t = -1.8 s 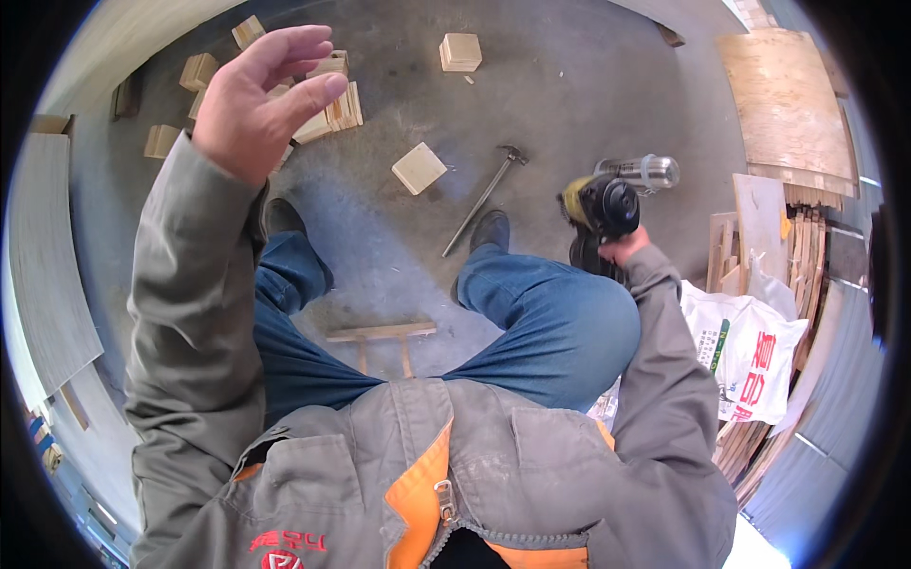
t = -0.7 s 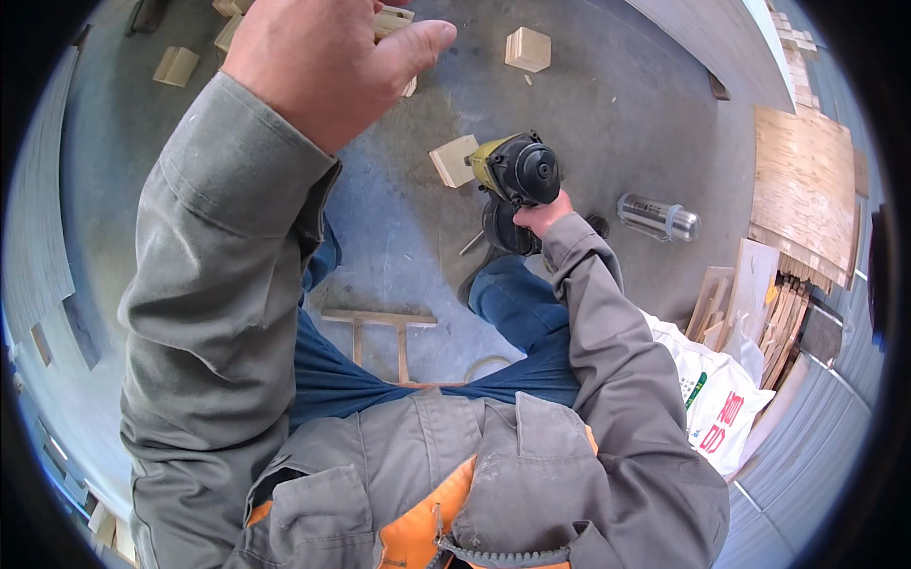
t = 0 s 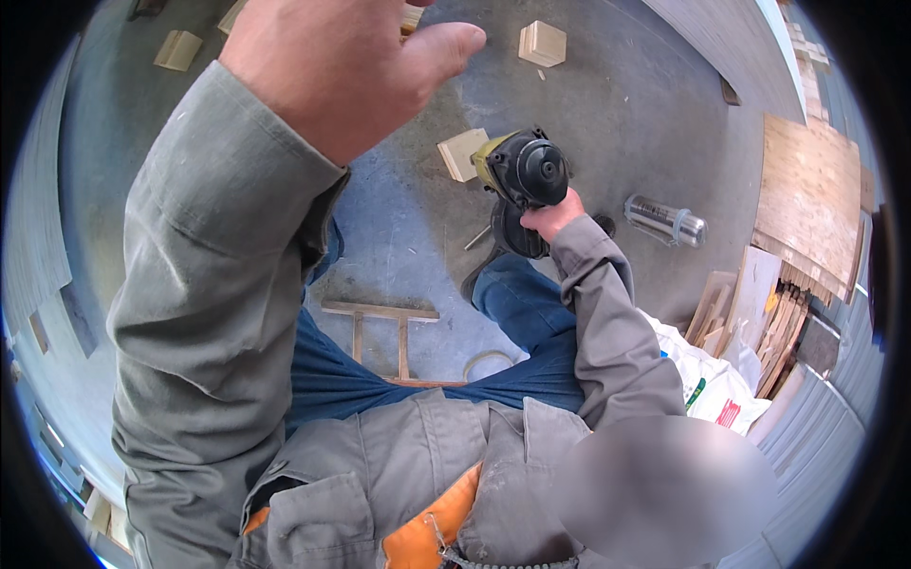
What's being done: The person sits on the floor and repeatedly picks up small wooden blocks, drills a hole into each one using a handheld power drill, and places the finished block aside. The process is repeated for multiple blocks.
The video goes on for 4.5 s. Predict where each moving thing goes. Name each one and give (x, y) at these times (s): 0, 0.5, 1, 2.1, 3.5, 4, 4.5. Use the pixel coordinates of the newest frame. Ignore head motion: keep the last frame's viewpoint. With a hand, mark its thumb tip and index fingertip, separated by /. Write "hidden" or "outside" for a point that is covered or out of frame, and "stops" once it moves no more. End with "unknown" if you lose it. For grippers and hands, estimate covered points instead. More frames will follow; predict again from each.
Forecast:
black and yellow nail gun: (525, 171) (531, 184) (510, 207) (501, 207) (504, 204) (500, 199) (519, 202)
left hand: (479, 39)/outside (458, 41)/outside (414, 71)/(405, 25) (448, 176)/(462, 146) (433, 158)/(431, 170) (418, 88)/(413, 96) (437, 75)/(431, 21)
right hand: (521, 213)/(518, 195) (531, 230)/(528, 211) (522, 244)/(521, 226) (514, 232)/(516, 226) (515, 231)/(517, 225) (515, 235)/(514, 227) (524, 248)/(527, 234)

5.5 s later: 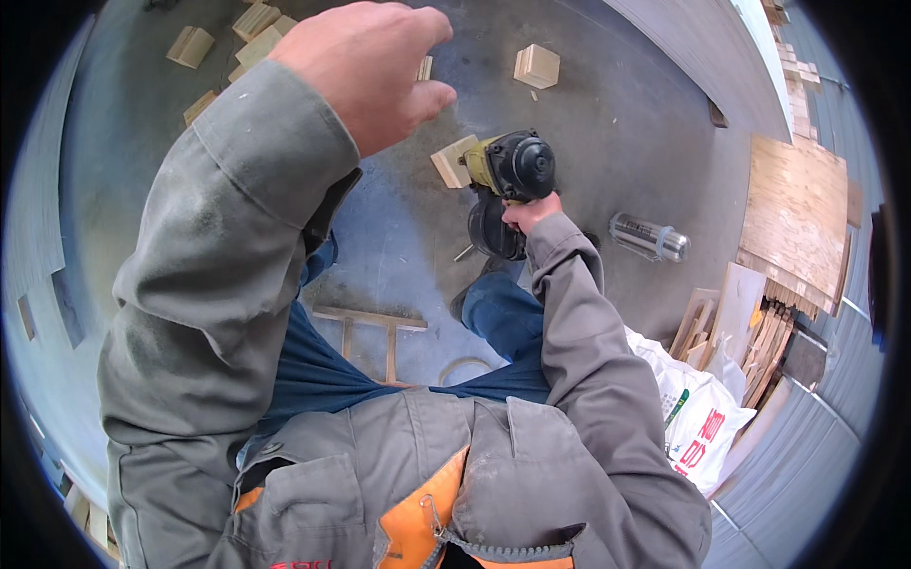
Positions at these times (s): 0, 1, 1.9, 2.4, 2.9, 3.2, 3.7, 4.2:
black and yellow nail gun: (512, 168) (483, 214) (470, 231) (472, 227) (478, 221) (475, 228) (491, 227) (488, 225)
plain layered wooden block: (455, 162) (455, 162) (465, 161) (364, 110) (172, 178) (185, 259) (186, 279) (131, 283)
left hand: (440, 89)/(443, 33) (398, 133)/(395, 102) (453, 189)/(454, 133) (346, 129)/(367, 80) (169, 201)/(144, 159) (190, 275)/(160, 251) (194, 295)/(158, 271) (147, 289)/(121, 298)
right hand: (504, 213)/(506, 204) (498, 246)/(498, 236) (490, 256)/(494, 243) (491, 253)/(495, 238) stops

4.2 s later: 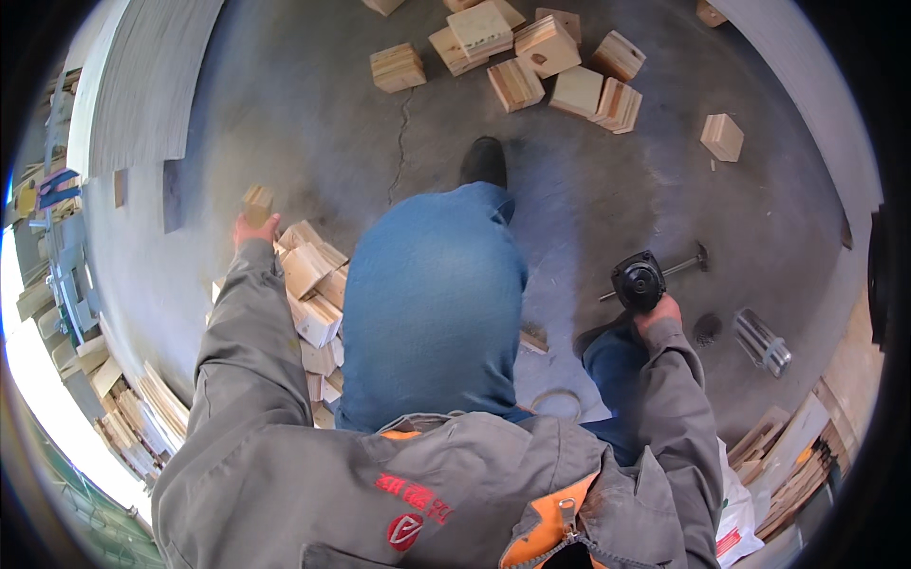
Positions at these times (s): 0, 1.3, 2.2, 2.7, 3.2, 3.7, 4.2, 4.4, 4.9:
black and yellow nail gun: (639, 282) (629, 285) (627, 277) (626, 279) (635, 283) (633, 275) (648, 292) (658, 296) (654, 301)
layered wooden block with printed marks: (480, 31) (480, 44) (618, 178) (633, 220) stops
left hand: (276, 216)/(242, 214) (460, 57)/(458, 12) (583, 178)/(614, 153) (602, 229)/(626, 189) (611, 211)/(612, 178) (620, 134)/(632, 94) (300, 212)/(283, 196) (291, 232)/(274, 216) (289, 211)/(274, 207)
right hand: (638, 307)/(644, 298) (637, 314)/(646, 302) (635, 311)/(642, 299) (635, 315)/(642, 302) (639, 311)/(643, 300) (637, 302)/(641, 289) (643, 318)/(650, 305) (650, 317)/(656, 301) (644, 325)/(656, 306)

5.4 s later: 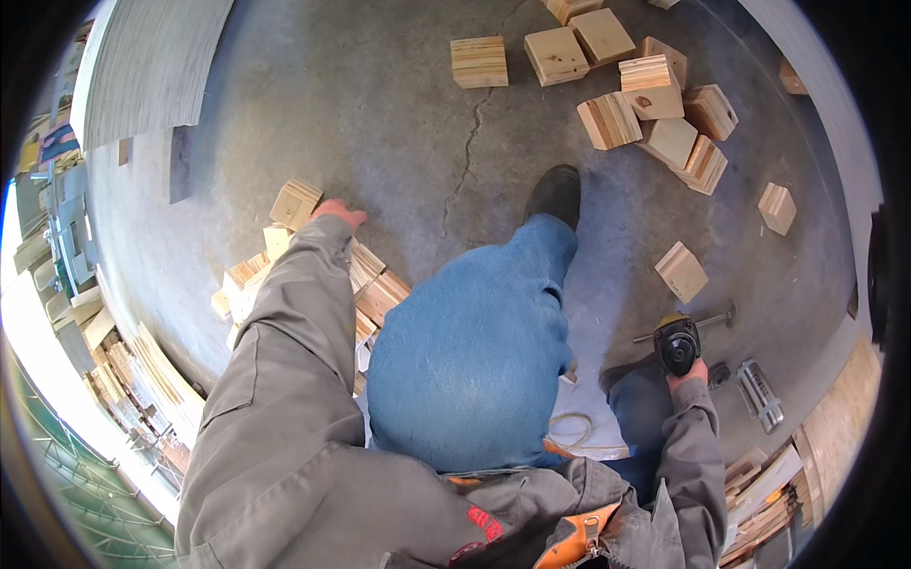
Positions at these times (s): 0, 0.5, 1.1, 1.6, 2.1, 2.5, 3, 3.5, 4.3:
black and yellow nail gun: (678, 344) (670, 336) (663, 327) (676, 329) (710, 325) (715, 314) (723, 336) (665, 331) (659, 324)
left hand: (361, 216)/(345, 211) (430, 226)/(420, 204) (445, 110)/(445, 80) (677, 452)/(731, 419) (622, 460)/(665, 429) (624, 468)/(665, 438) (627, 458)/(670, 426) (632, 442)/(674, 408) (655, 280)/(674, 261)
right hand: (666, 371)/(680, 353) (666, 364)/(676, 347) (664, 362)/(669, 345) (668, 363)/(674, 346) (685, 358)/(696, 338) (692, 343)/(700, 327) (695, 367)/(705, 350) (663, 365)/(667, 350) (658, 361)/(662, 348)

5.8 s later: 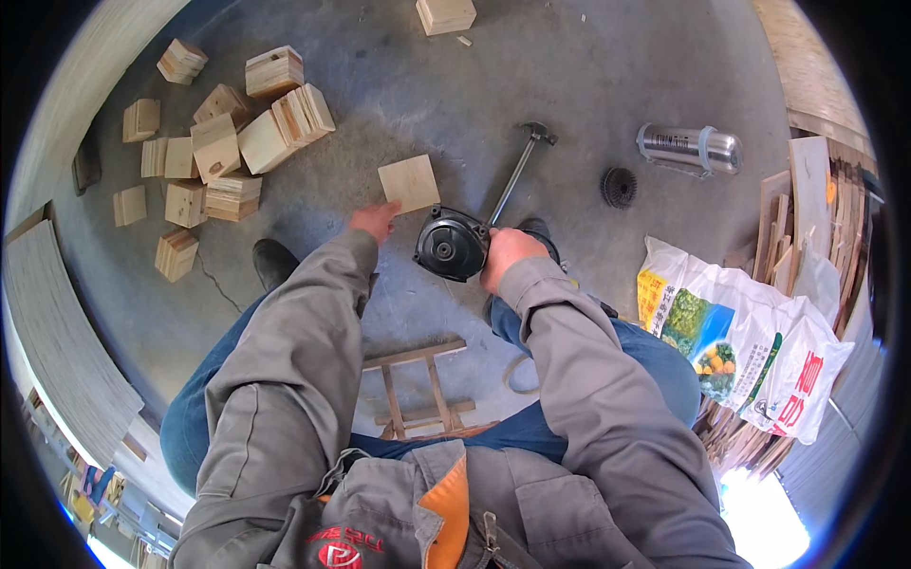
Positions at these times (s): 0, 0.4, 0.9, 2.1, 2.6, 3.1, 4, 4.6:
black and yellow nail gun: (453, 245) (454, 241) (453, 238) (474, 164) (486, 175) (485, 212) (456, 238) (456, 236)
layered wooden block with printed marks: (408, 184) (404, 185) (404, 185) (404, 185) (404, 185) (404, 185) (404, 185) (369, 184)
left hand: (394, 196)/(393, 208) (361, 180)/(356, 188) (199, 317)/(198, 227) (227, 353)/(187, 284) (234, 338)/(196, 280) (247, 324)/(217, 257) (372, 230)/(367, 165) (356, 206)/(345, 160)
right hand: (491, 268)/(492, 248) (492, 269)/(492, 249) (491, 264)/(484, 243) (487, 218)/(477, 193) (497, 234)/(489, 204) (512, 245)/(511, 229) (491, 261)/(494, 240) (492, 261)/(497, 239)

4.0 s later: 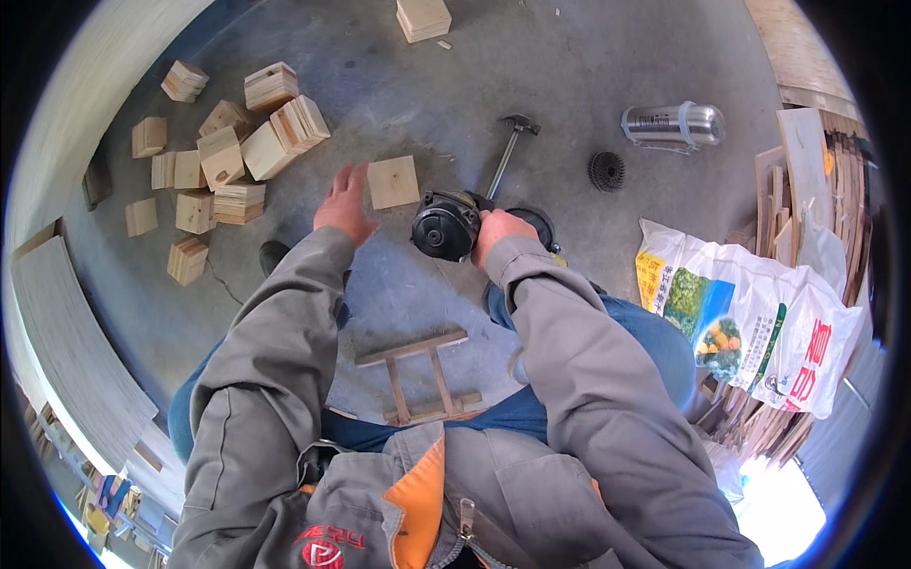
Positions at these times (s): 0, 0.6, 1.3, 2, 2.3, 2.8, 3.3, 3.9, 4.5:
black and yellow nail gun: (448, 228) (448, 227) (458, 214) (474, 208) (483, 202) (468, 219) (463, 223) (458, 228) (460, 235)
layered wooden block with printed marks: (393, 182) (365, 183) (163, 268) (206, 332) (232, 362) (265, 387) hidden hidden hidden
left hand: (370, 225)/(362, 165) (355, 204)/(342, 162) (152, 300)/(157, 253) (210, 351)/(206, 336) (243, 370)/(219, 367) (277, 389)/(258, 395) (212, 311)/(180, 300) (208, 180)/(184, 138) (226, 172)/(213, 132)
right hand: (483, 248)/(484, 228) (483, 248)/(487, 227) (492, 236)/(486, 216) (501, 231)/(498, 211) (505, 228)/(501, 211) (493, 241)/(496, 223) (491, 244)/(492, 224) (487, 245)/(494, 224) (485, 258)/(488, 230)

